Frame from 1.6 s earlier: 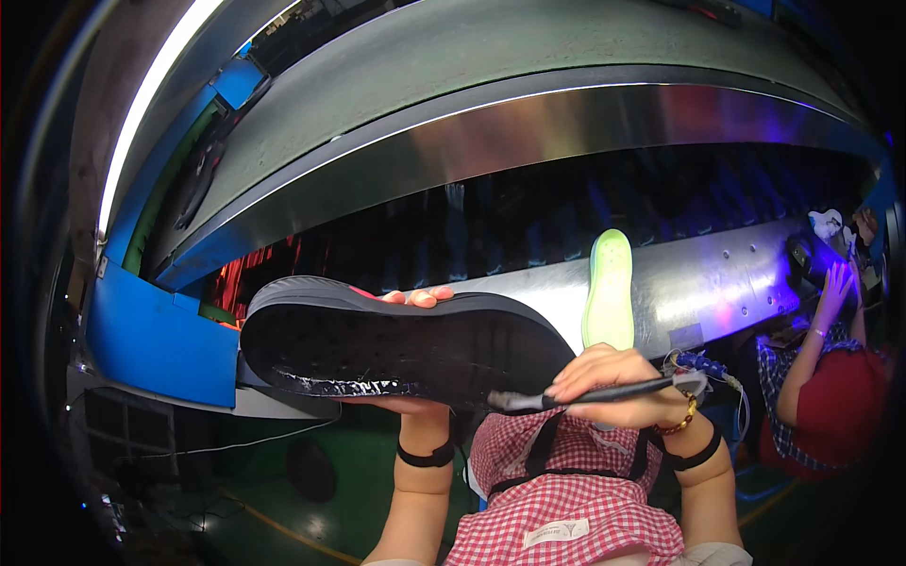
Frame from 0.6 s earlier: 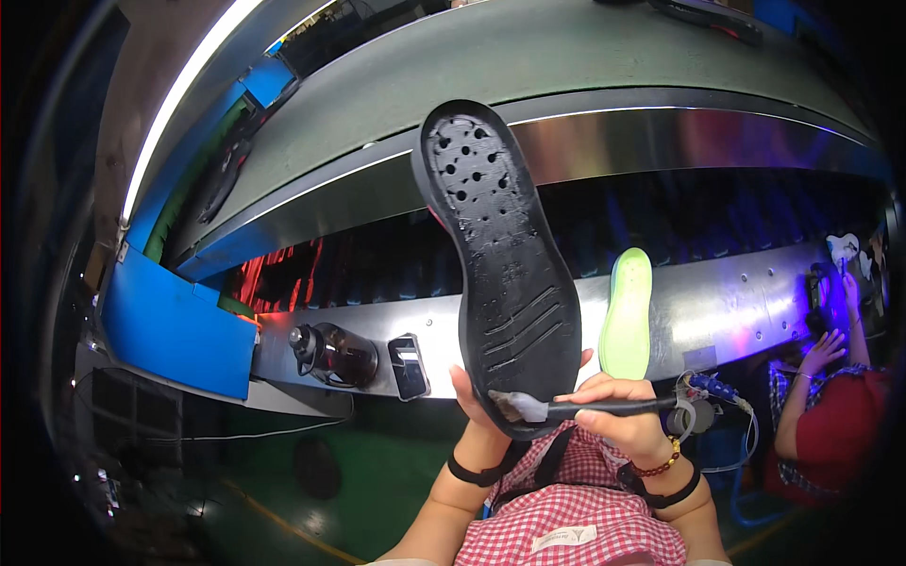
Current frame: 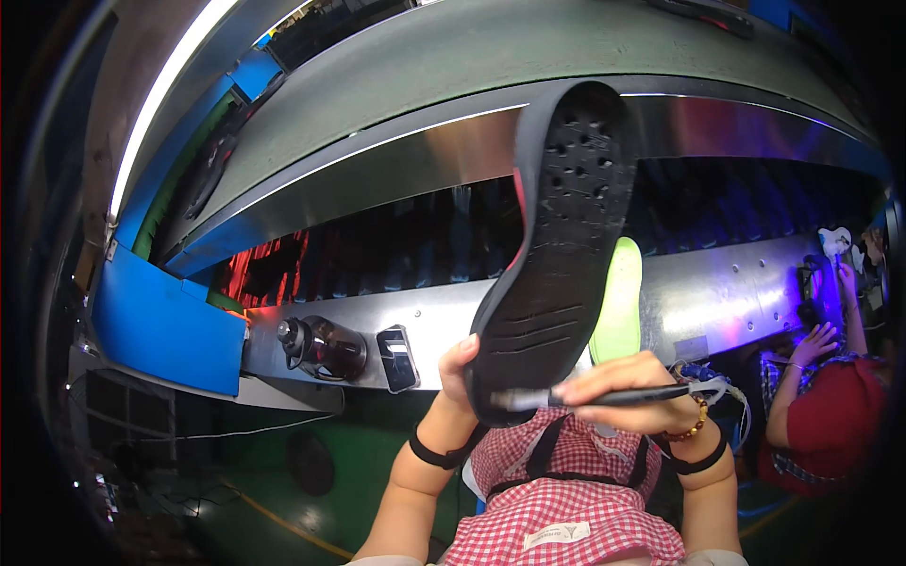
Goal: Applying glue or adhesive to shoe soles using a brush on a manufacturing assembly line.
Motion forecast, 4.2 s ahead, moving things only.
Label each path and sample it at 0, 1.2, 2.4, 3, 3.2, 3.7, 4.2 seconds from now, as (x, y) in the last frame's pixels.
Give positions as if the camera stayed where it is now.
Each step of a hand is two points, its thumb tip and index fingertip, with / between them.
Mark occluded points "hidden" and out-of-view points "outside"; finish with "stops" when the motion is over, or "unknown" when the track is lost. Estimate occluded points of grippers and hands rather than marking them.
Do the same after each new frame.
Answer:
black shoe sole: (555, 255) (572, 358) (562, 340) (534, 310) stops
glue brush with tube: (587, 398) (616, 406) (620, 321) (651, 348) (606, 371) (602, 372) (613, 372)
left hand: (468, 336)/(531, 309) (525, 357)/(553, 364) (510, 349)/(554, 351) (482, 324)/(535, 303) (486, 324)/(537, 300) (489, 324)/(538, 302) (481, 325)/(536, 301)
right hand: (581, 418)/(568, 400) (628, 418)/(599, 416) (615, 322)/(612, 303) (631, 373)/(633, 350) (591, 401)/(565, 386) (580, 395)/(549, 384) (592, 396)/(557, 378)

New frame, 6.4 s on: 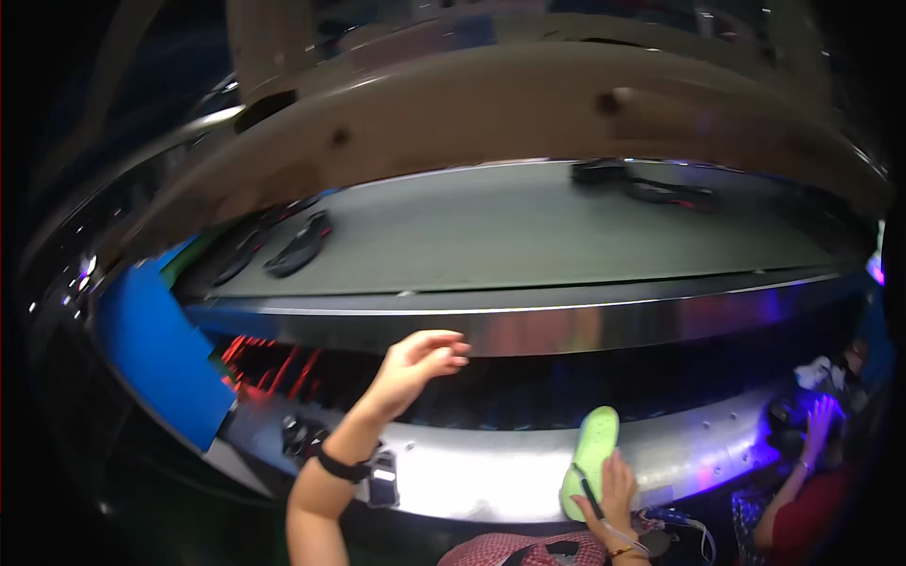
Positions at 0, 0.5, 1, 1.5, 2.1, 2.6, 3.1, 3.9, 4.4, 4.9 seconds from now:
black shoe sole: (668, 194) (654, 220) (641, 242) (629, 261) (477, 265) (440, 434) (503, 492) (492, 476) (528, 493) (530, 492)
glue brush with tube: (589, 492) hidden hidden hidden (588, 491) (589, 505) (578, 489) (587, 500) (575, 481) (574, 459)
left hand: (452, 347)/(459, 333) (599, 222)/(592, 199) (603, 212)/(593, 197) (529, 210)/(516, 201) (426, 316)/(414, 318) (374, 468)/(461, 457) (486, 510)/(522, 496) (478, 503)/(510, 472) (509, 522)/(555, 495) (481, 469)/(554, 470)

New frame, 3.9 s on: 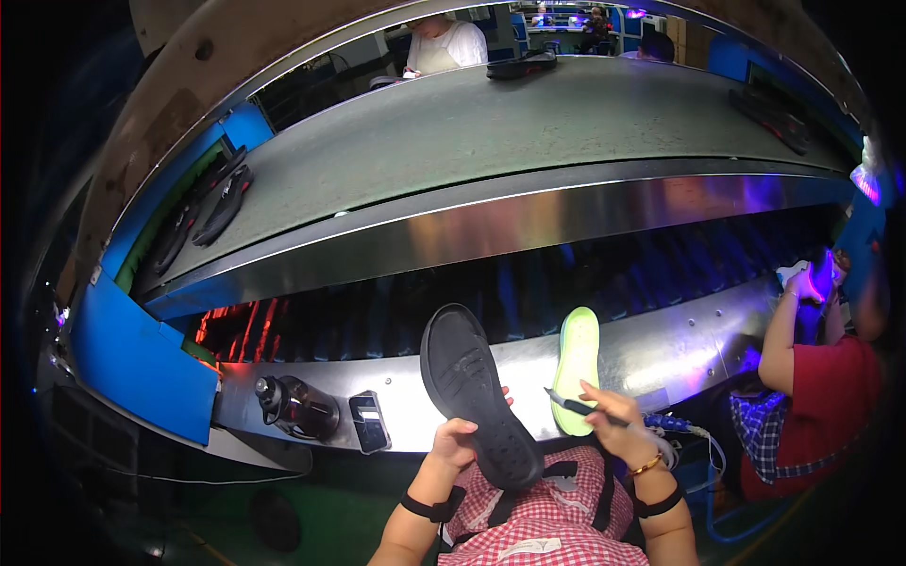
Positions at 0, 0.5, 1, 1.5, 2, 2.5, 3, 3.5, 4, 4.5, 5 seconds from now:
black shoe sole: (477, 396) (519, 409) (520, 408) (516, 399) (481, 380) (509, 388) (481, 360) (454, 342) (445, 338) (449, 329) (453, 305)
glue brush with tube: (583, 409) (566, 389) (561, 365) (541, 357) (546, 448) (557, 395) (551, 437) (549, 430) (570, 412) (583, 427) (565, 414)
left hand: (469, 429)/(496, 388) (505, 445)/(548, 408) (465, 390)/(542, 380) (465, 388)/(523, 370) (428, 375)/(498, 360) (448, 377)/(512, 359) (414, 372)/(498, 340) (380, 369)/(461, 320) (361, 372)/(438, 319) (359, 360)/(445, 313) (390, 372)/(470, 321)
right hand: (580, 423)/(579, 394) (563, 397)/(560, 381) (555, 370)/(552, 358) (523, 363)/(522, 352) (545, 461)/(533, 445) (537, 410)/(530, 395) (540, 449)/(526, 435) (547, 443)/(535, 428) (560, 432)/(553, 416) (570, 451)/(563, 432) (569, 422)/(559, 406)

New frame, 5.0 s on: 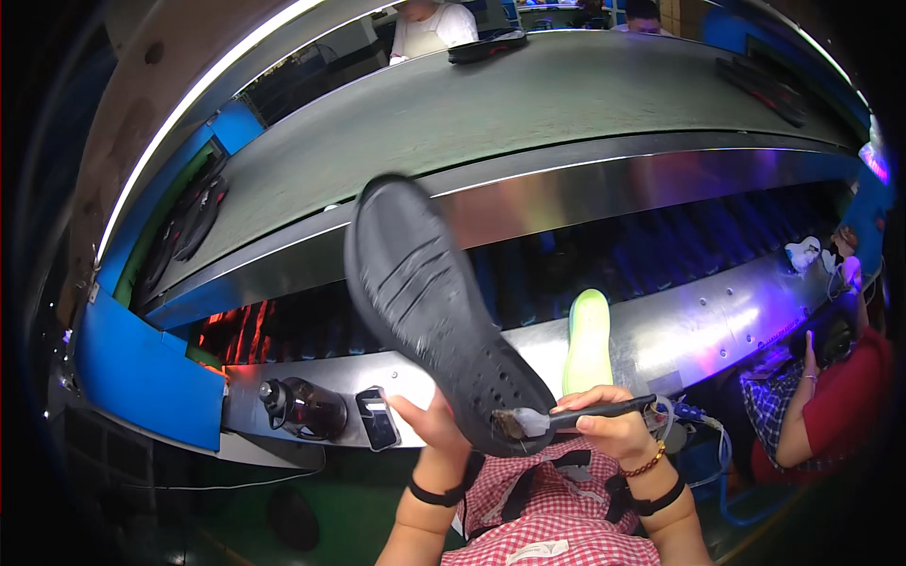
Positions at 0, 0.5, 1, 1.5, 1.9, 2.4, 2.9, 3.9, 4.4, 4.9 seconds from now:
black shoe sole: (442, 318) (551, 334) (557, 378) (548, 390) (532, 381) (493, 361) (502, 387) (509, 397) (479, 380) (481, 382)
glue brush with tube: (573, 416) (569, 453) (589, 440) (606, 421) (606, 411) (619, 409) (564, 411) (572, 406) (530, 426) (542, 421)
left hand: (384, 384)/(468, 319) (484, 411)/(529, 366) (511, 408)/(544, 391) (469, 392)/(505, 391) (442, 388)/(481, 382) (429, 353)/(474, 343) (458, 360)/(516, 354) (440, 372)/(520, 359) (416, 380)/(483, 344) (407, 380)/(488, 338)
right hand: (577, 424)/(567, 407) (563, 471)/(544, 460) (592, 452)/(565, 444) (612, 441)/(590, 433) (602, 427)/(587, 416) (606, 425)/(597, 406) (551, 427)/(541, 415) (562, 417)/(556, 402) (525, 429)/(519, 421) (530, 432)/(520, 417)

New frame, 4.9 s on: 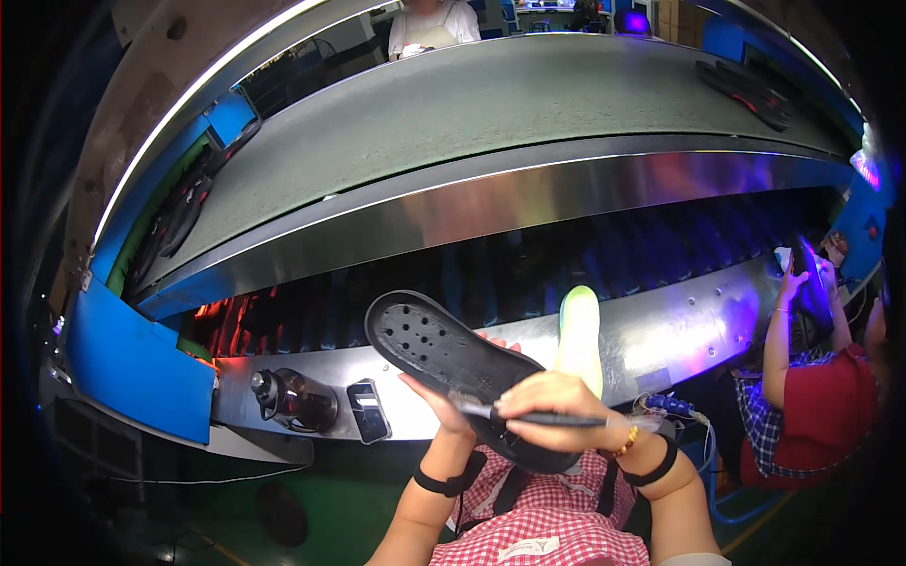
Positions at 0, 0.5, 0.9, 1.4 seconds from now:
black shoe sole: (467, 376) (429, 367) (411, 364) (404, 354)
glue brush with tube: (527, 416) (565, 410) (564, 436) (572, 411)
left hand: (393, 373)/(474, 333) (340, 387)/(427, 313) (328, 397)/(418, 313) (321, 382)/(412, 301)
right hand: (515, 427)/(505, 412) (546, 431)/(537, 415) (553, 454)/(541, 441) (570, 429)/(560, 414)

